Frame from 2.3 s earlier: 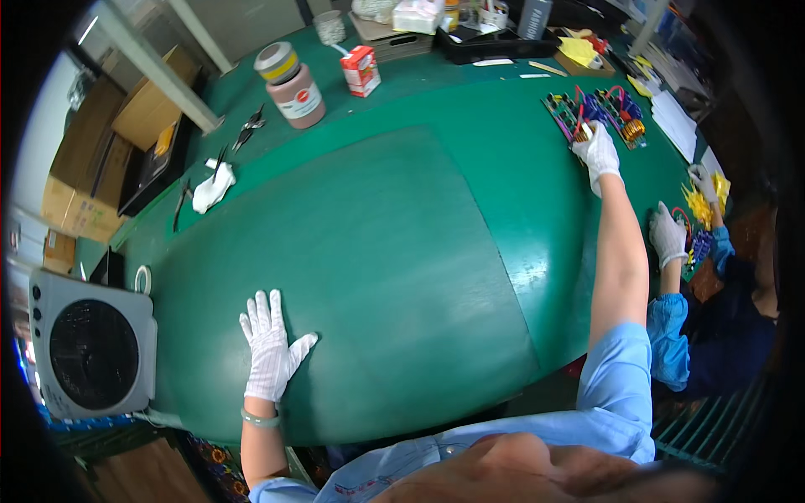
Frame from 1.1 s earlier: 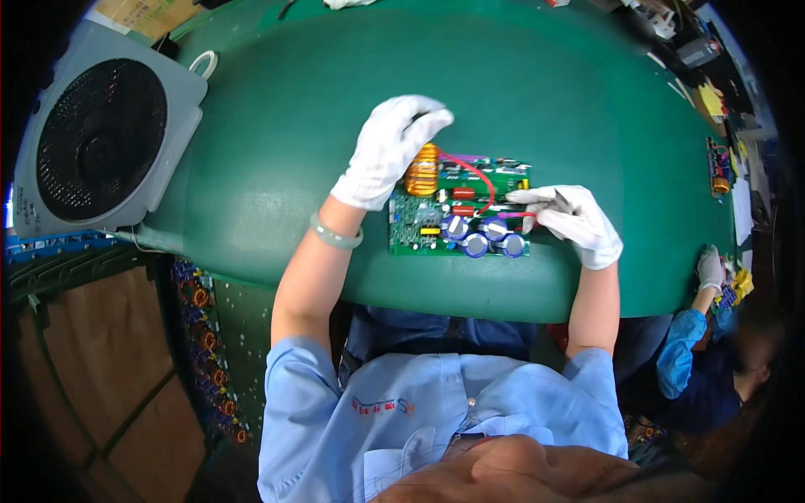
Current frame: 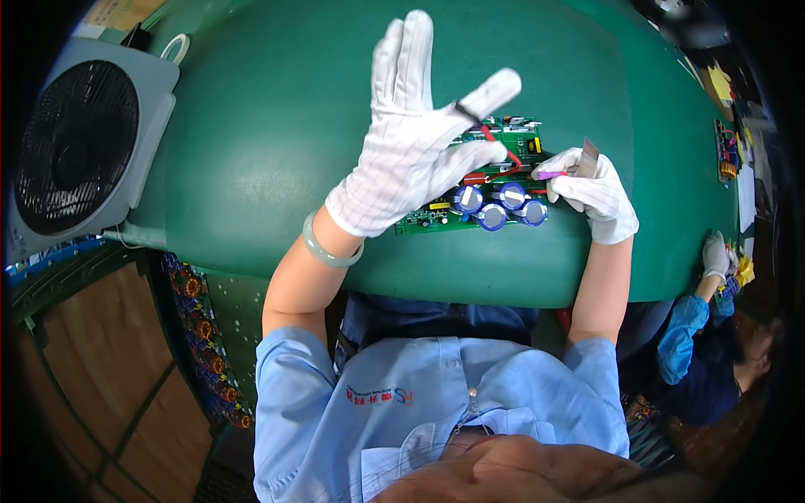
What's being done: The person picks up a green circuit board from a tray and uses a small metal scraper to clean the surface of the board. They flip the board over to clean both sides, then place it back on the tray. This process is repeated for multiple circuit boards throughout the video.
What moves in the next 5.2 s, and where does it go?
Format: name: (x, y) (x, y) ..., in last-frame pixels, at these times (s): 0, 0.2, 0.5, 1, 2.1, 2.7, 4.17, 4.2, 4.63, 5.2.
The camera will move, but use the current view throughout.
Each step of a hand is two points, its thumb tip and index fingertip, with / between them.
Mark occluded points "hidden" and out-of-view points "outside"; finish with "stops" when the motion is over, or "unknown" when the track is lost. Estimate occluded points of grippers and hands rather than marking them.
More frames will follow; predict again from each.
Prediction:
green circuit board with copper coil and blue capacitors: (475, 179) (483, 178) (486, 174) (477, 173) (471, 177) (479, 180) (470, 177) (469, 178) (493, 244) (494, 242)
small metal scraper with white wrapped handle: (587, 161) (589, 162) (580, 161) (583, 160) (599, 127) (602, 129) (594, 126) (596, 128) (487, 169) (485, 156)
left hand: (501, 154)/(513, 87) (503, 200)/(531, 173) (448, 209)/(453, 196) (422, 205)/(437, 199) (327, 77)/(329, 69) (336, 94)/(345, 79) (447, 175)/(437, 110) (447, 173)/(437, 111) (475, 221)/(469, 160) (471, 217)/(464, 156)
right hand: (558, 182)/(542, 171) (563, 187)/(545, 179) (562, 192)/(549, 190) (568, 191)/(548, 187) (579, 136)/(555, 122) (582, 138)/(559, 129) (569, 135)/(550, 125) (567, 135)/(549, 125) (490, 190)/(513, 183) (488, 172)/(498, 167)

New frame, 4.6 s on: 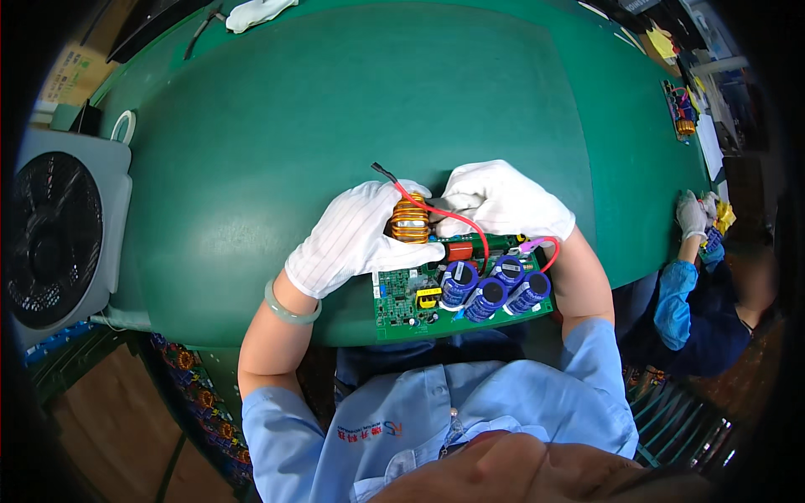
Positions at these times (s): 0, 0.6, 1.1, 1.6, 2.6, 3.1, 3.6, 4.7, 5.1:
green circuit board with copper coil and blue capacitors: (458, 277) (459, 273) (460, 269) (458, 272) (459, 270) (459, 272) (451, 266) (433, 257) (431, 253)
small metal scraper with white wrapped handle: (438, 204) (435, 189) (477, 204) (469, 187) (499, 182) (490, 178) (504, 177) (479, 191) (479, 181)
left hand: (435, 259)/(418, 199) (431, 255)/(413, 196) (433, 254)/(414, 194) (435, 254)/(414, 195) (427, 250)/(408, 191) (424, 258)/(411, 193) (418, 246)/(398, 192) (391, 219)/(378, 173) (391, 221)/(375, 174)
right hand: (445, 224)/(467, 211) (440, 205)/(449, 197) (478, 226)/(509, 208) (469, 205)/(486, 200) (513, 209)/(522, 193) (490, 197)/(510, 194) (509, 194)/(528, 194) (488, 232)/(503, 216) (483, 223)/(499, 207)

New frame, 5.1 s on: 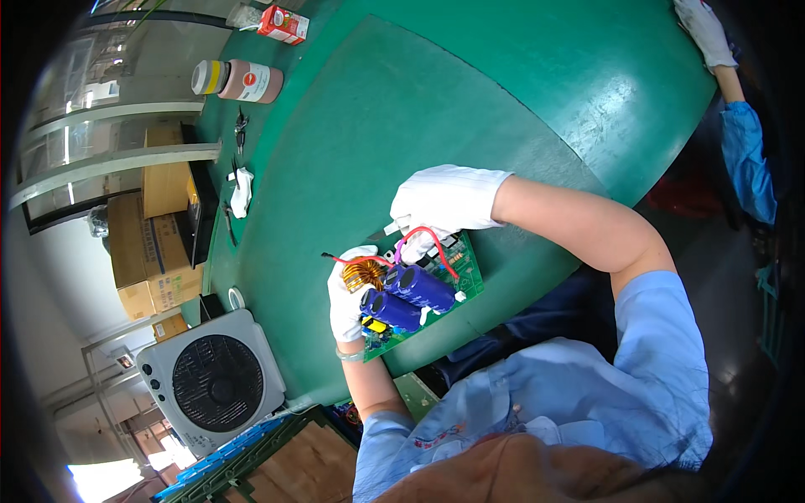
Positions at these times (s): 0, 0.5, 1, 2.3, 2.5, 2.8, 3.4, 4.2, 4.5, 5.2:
green circuit board with copper coil and blue capacitors: (410, 289) (405, 286) (406, 287) (399, 236) (399, 238) (401, 237) (409, 232) (408, 234) (407, 233) (399, 243)
small metal scraper with white wrapped handle: (387, 230) (400, 211) hidden (440, 121) (443, 127) (441, 119) (438, 122) (438, 121) (440, 122) (466, 162)
left hand: (374, 284)/(365, 250) (377, 274)/(373, 247) (376, 275)/(371, 247) (332, 271)/(342, 254) (321, 267)/(347, 259) (332, 276)/(352, 263) (387, 272)/(364, 242) (363, 272)/(358, 249) (349, 265)/(353, 246) (353, 266)/(350, 249)
right hand: (410, 257)/(432, 225) (425, 254)/(434, 238) (436, 254)/(437, 238) (425, 144)/(424, 137) (429, 146)/(425, 139) (429, 146)/(429, 133) (424, 147)/(425, 134) (426, 147)/(426, 133) (427, 144)/(428, 134) (474, 194)/(456, 171)

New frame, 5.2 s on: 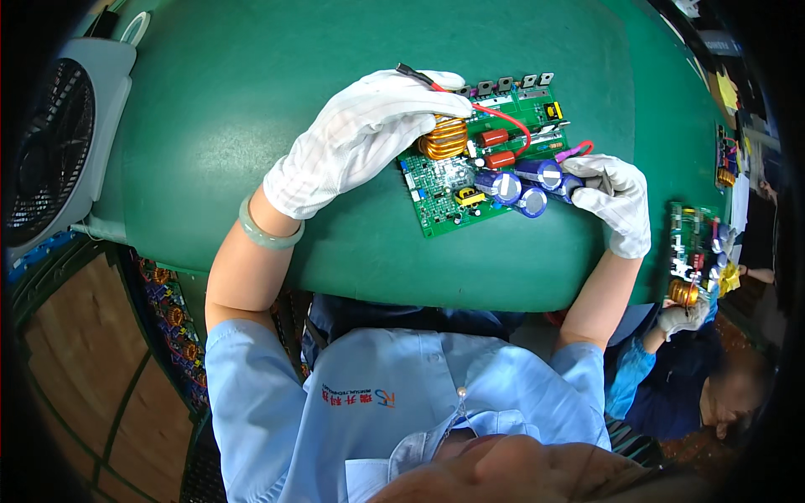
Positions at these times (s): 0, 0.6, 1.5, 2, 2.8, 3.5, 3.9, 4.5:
green circuit board with copper coil and blue capacitors: (485, 155) (489, 154) (456, 113) (451, 110) (459, 117) (452, 112) (451, 106) (460, 106)
small metal scraper with white wrapped handle: (599, 182) (600, 176) (621, 140) (515, 158) (523, 170) (576, 162) (585, 130) (601, 116)
left hand: (425, 118)/(461, 105) (457, 150)/(465, 120) (376, 94)/(412, 92) (353, 90)/(395, 89) (365, 90)/(404, 91) (372, 91)/(408, 89) (359, 90)/(395, 88) (368, 105)/(391, 97)
right hand: (574, 202)/(576, 169) (584, 199)/(584, 151) (595, 140)/(586, 108) (532, 172)/(536, 146) (538, 181)/(548, 157) (580, 165)/(586, 153) (582, 143)/(594, 124) (598, 122)/(582, 116)

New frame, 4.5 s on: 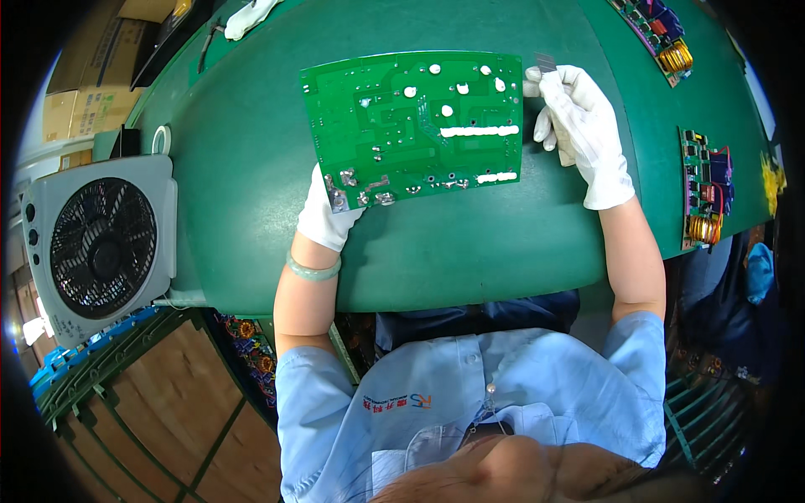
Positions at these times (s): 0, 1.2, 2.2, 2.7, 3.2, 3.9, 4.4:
green circuit board with copper coil and blue capacitors: (418, 126) (420, 132) (410, 135) (411, 132) (404, 134) stops
small metal scraper with white wrapped handle: (547, 69) (571, 84) (567, 90) (565, 86) (507, 108) (508, 103) (505, 99)
left hand: (351, 155)/(368, 141) (349, 145)/(376, 131) (353, 172)/(363, 147) (366, 172)/(368, 138) (366, 152)/(379, 125) (358, 144)/(380, 120) (339, 144)/(367, 123)
right hand: (543, 76)/(533, 78) (567, 90)/(552, 83) (561, 103)/(548, 94) (560, 99)/(545, 89) (519, 120)/(521, 102) (513, 124)/(515, 103) (519, 116)/(520, 96)

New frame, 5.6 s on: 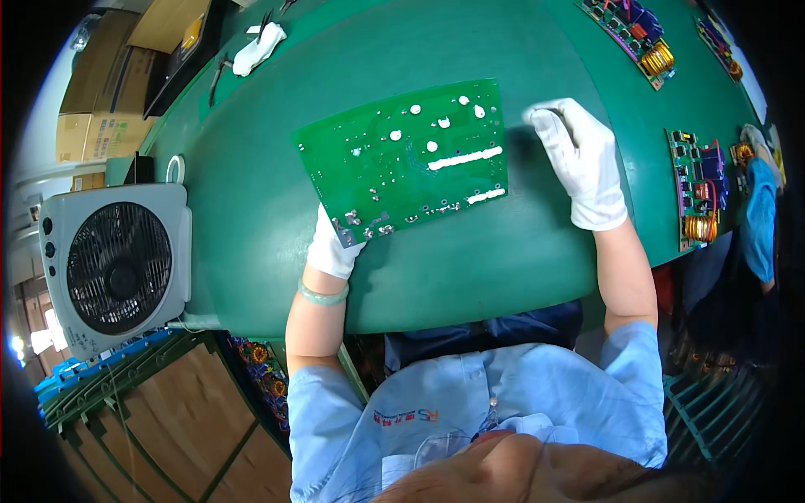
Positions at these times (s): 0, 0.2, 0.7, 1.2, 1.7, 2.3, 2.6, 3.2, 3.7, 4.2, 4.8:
green circuit board with copper coil and blue capacitors: (406, 160) (410, 158) (413, 153) (418, 149) (423, 152) (423, 158) (395, 168) (320, 279) (343, 429) (359, 446) (356, 449)
small metal scraper with white wrapped handle: (533, 117) (584, 95) (530, 71) (527, 77) (530, 78) (527, 80) (527, 77) hidden hidden hidden hidden
left hand: (344, 178)/(369, 161) (341, 179)/(365, 165) (349, 175)/(372, 163) (353, 169)/(376, 161) (359, 169)/(382, 160) (361, 169)/(382, 158) (347, 198)/(349, 192) (327, 300)/(325, 290) (346, 416)/(348, 424) (356, 433)/(360, 442) (352, 438)/(357, 447)
right hand: (528, 117)/(541, 119) (545, 92)/(553, 93) (521, 100)/(529, 82) (521, 104)/(528, 83) (525, 105)/(530, 85) (525, 107)/(529, 87) (522, 104)/(525, 87) (529, 73)/(521, 49) (532, 35)/(525, 41) (539, 24)/(527, 12) (501, 27)/(492, 16)

